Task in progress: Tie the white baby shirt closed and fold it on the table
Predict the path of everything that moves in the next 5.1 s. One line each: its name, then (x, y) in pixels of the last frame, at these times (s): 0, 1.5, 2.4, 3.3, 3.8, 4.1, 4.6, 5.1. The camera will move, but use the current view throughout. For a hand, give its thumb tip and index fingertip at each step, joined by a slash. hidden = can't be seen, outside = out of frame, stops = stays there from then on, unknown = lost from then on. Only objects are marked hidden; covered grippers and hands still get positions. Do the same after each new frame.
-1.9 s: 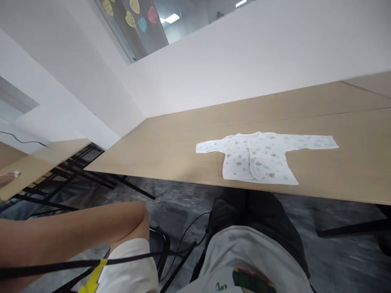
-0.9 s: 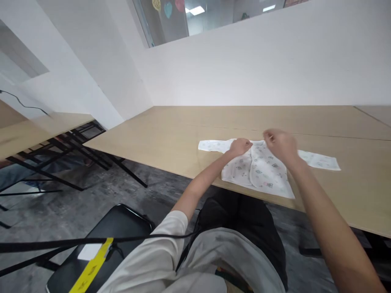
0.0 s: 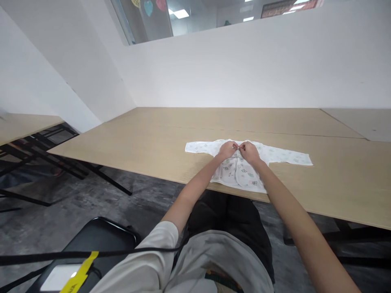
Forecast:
left hand: (237, 148)/(238, 148) (236, 146)/(238, 147) (235, 150)/(237, 148) (239, 155)/(240, 149) (238, 156)/(241, 151) (238, 157)/(240, 153) (237, 167)/(235, 166) (237, 167)/(236, 167)
right hand: (241, 148)/(239, 149) (243, 150)/(242, 143) (242, 154)/(240, 152) (241, 157)/(244, 152) (240, 153)/(242, 152) (241, 153)/(244, 150) (240, 169)/(243, 170) (239, 169)/(245, 169)

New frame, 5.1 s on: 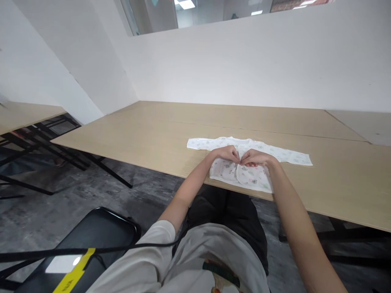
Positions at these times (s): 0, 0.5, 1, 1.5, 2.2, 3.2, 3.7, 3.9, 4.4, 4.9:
left hand: (238, 164)/(237, 164) (239, 162)/(239, 163) (236, 143)/(240, 143) (240, 146)/(241, 145) (239, 143)/(243, 143) (240, 144)/(241, 144) (234, 150)/(239, 152) (238, 152)/(242, 153) stops
right hand: (240, 166)/(246, 167) (241, 165)/(244, 164) (239, 143)/(238, 145) (244, 147)/(243, 145) (243, 145)/(244, 141) (241, 144)/(244, 144) (237, 148)/(245, 155) (240, 152)/(247, 158) (237, 151)/(247, 158) (242, 152)/(247, 154)

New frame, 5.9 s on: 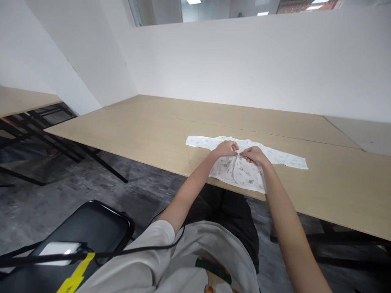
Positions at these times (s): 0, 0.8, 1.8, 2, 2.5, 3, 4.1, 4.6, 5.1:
left hand: (236, 154)/(238, 152) (236, 165)/(237, 164) (237, 167)/(238, 165) (237, 166)/(238, 165) (236, 166)/(237, 165) (237, 167)/(240, 164) (239, 167)/(235, 166) (224, 154)/(224, 153) (203, 137)/(202, 136)
right hand: (240, 155)/(246, 157) (237, 166)/(244, 167) (240, 168)/(245, 167) (240, 168)/(246, 168) (240, 168)/(242, 168) (241, 168)/(245, 168) (238, 168)/(246, 166) (259, 145)/(261, 146) (285, 155)/(286, 156)

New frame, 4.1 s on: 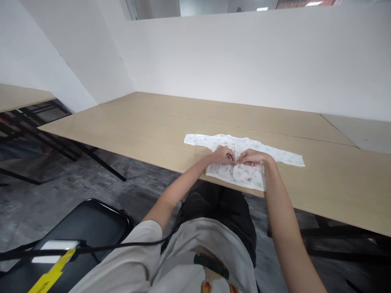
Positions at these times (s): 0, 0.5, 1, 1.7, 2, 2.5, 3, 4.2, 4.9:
white patterned baby shirt: (236, 162) (237, 161) (237, 159) (236, 154) stops
left hand: (238, 165)/(233, 164) (222, 152)/(222, 151) (201, 135)/(201, 134) (193, 144)/(192, 146) (180, 145)/(182, 142) (182, 142)/(183, 139) (183, 147)/(184, 143) (239, 167)/(253, 160) (214, 164)/(218, 160)
right hand: (236, 165)/(244, 164) (257, 143)/(259, 144) (283, 152)/(283, 153) (293, 168)/(294, 174) (310, 176)/(308, 172) (294, 160)/(297, 155) (229, 153)/(225, 150) (198, 220)/(192, 222) (252, 179)/(246, 174)

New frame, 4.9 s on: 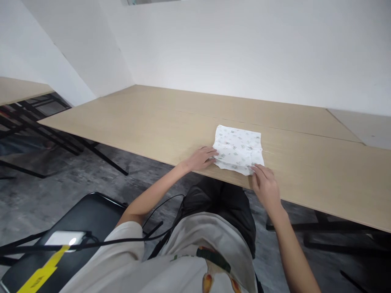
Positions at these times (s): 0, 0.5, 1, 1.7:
white patterned baby shirt: (238, 150) (238, 150) (241, 162) (234, 158)
left hand: (216, 160)/(220, 155) (209, 156)/(214, 155) (214, 160)/(220, 160) (209, 143)/(212, 141)
right hand: (254, 175)/(249, 170) (263, 175)/(257, 171) (279, 180)/(274, 172) (257, 152)/(257, 146)

